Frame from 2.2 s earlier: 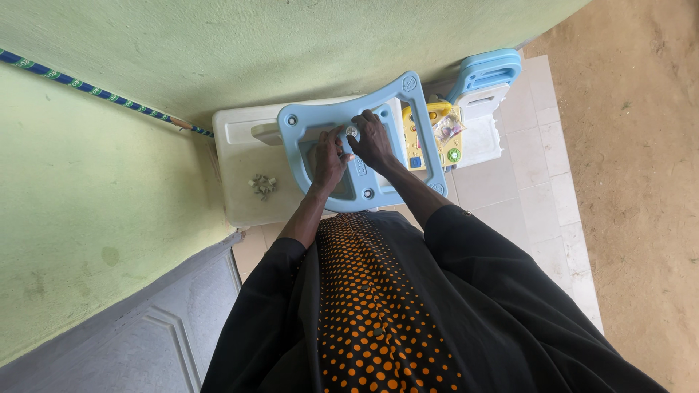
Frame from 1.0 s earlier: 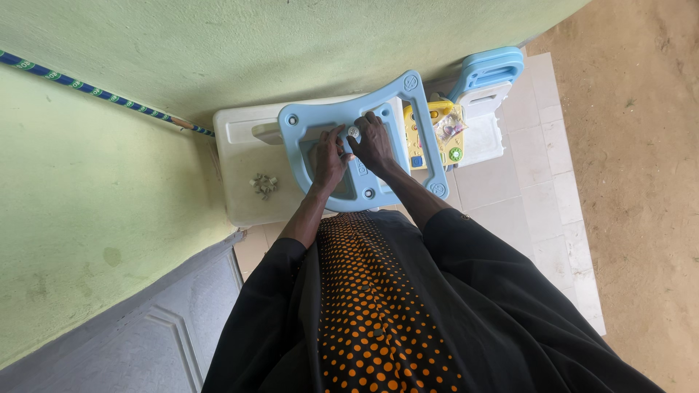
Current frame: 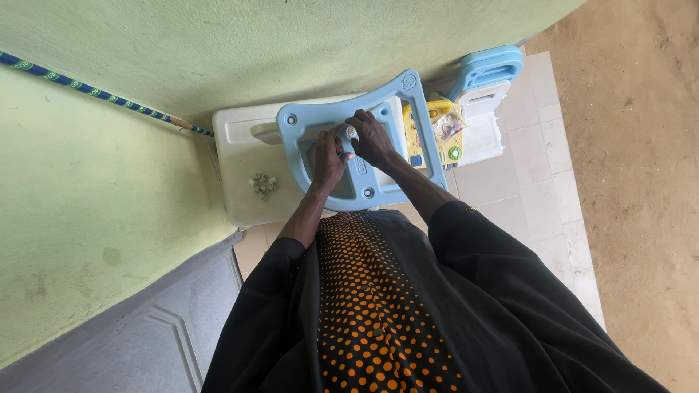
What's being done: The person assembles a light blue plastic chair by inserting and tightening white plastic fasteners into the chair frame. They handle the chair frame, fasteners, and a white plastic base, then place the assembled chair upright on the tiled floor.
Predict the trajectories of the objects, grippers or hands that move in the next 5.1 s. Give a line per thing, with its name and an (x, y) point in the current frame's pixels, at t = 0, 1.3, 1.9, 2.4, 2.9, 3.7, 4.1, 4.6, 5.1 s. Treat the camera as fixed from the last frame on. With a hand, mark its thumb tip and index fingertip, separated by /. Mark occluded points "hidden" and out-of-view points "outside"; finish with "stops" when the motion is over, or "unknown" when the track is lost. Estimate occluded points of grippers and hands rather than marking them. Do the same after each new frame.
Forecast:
white plastic fastener knob: (351, 131) (352, 130) (351, 129) (353, 129) (360, 129) (374, 150) (372, 150) (363, 154) (311, 175)
left hand: (353, 158)/(343, 125) (354, 155)/(344, 122) (352, 134)/(347, 127) (350, 129)/(349, 127) (356, 127)/(360, 126) (368, 149)/(373, 144) (366, 150)/(371, 145) (357, 154)/(361, 149) (303, 179)/(307, 174)
right hand: (355, 140)/(347, 122) (355, 137)/(346, 122) (359, 126)/(356, 121) (360, 126)/(358, 123) (366, 125)/(365, 124) (380, 145)/(377, 145) (379, 146)/(375, 146) (371, 149)/(366, 148) (315, 169)/(311, 167)

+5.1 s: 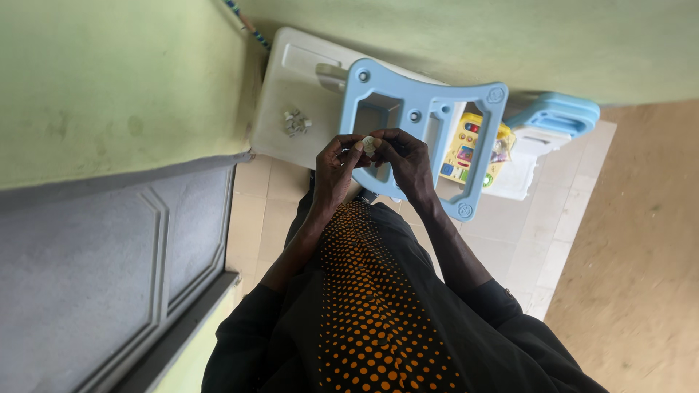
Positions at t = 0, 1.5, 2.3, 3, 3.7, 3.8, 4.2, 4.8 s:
white plastic fastener knob: (369, 144) (281, 129) (293, 121) (298, 121) (296, 120) (295, 119) hidden hidden
left hand: (361, 144)/(365, 141) (275, 128)/(278, 125) (288, 121)/(288, 118) (294, 125)/(294, 122) (290, 124)/(291, 119) (290, 124)/(291, 119) (285, 117)/(288, 115) (272, 104)/(277, 99)
right hand: (378, 141)/(373, 135) (283, 124)/(283, 122) (296, 117)/(295, 116) (301, 118)/(302, 117) (299, 118)/(300, 115) (298, 119)/(299, 117) (290, 114)/(290, 113) (279, 99)/(279, 100)

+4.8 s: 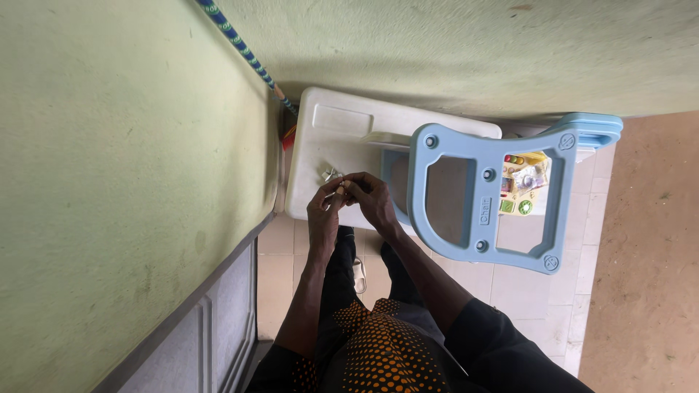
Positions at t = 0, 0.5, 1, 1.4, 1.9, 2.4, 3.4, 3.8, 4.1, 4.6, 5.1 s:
left hand: (342, 190)/(343, 181) (377, 207)/(375, 192) (423, 226)/(420, 206) (443, 232)/(438, 219) (467, 235)/(462, 233) (516, 256)/(510, 248) (498, 254)/(489, 240) (484, 244)/(478, 227) (479, 263)/(476, 235) (459, 270)/(462, 244) (458, 268)/(459, 244)
right hand: (349, 183)/(345, 182) (384, 197)/(379, 192) (432, 218)/(424, 210) (451, 228)/(440, 221) (472, 232)/(460, 226) (518, 252)/(508, 244) (522, 259)/(515, 251) (527, 250)/(528, 242) (523, 255)/(527, 248) (493, 268)/(505, 255) (490, 268)/(507, 260)

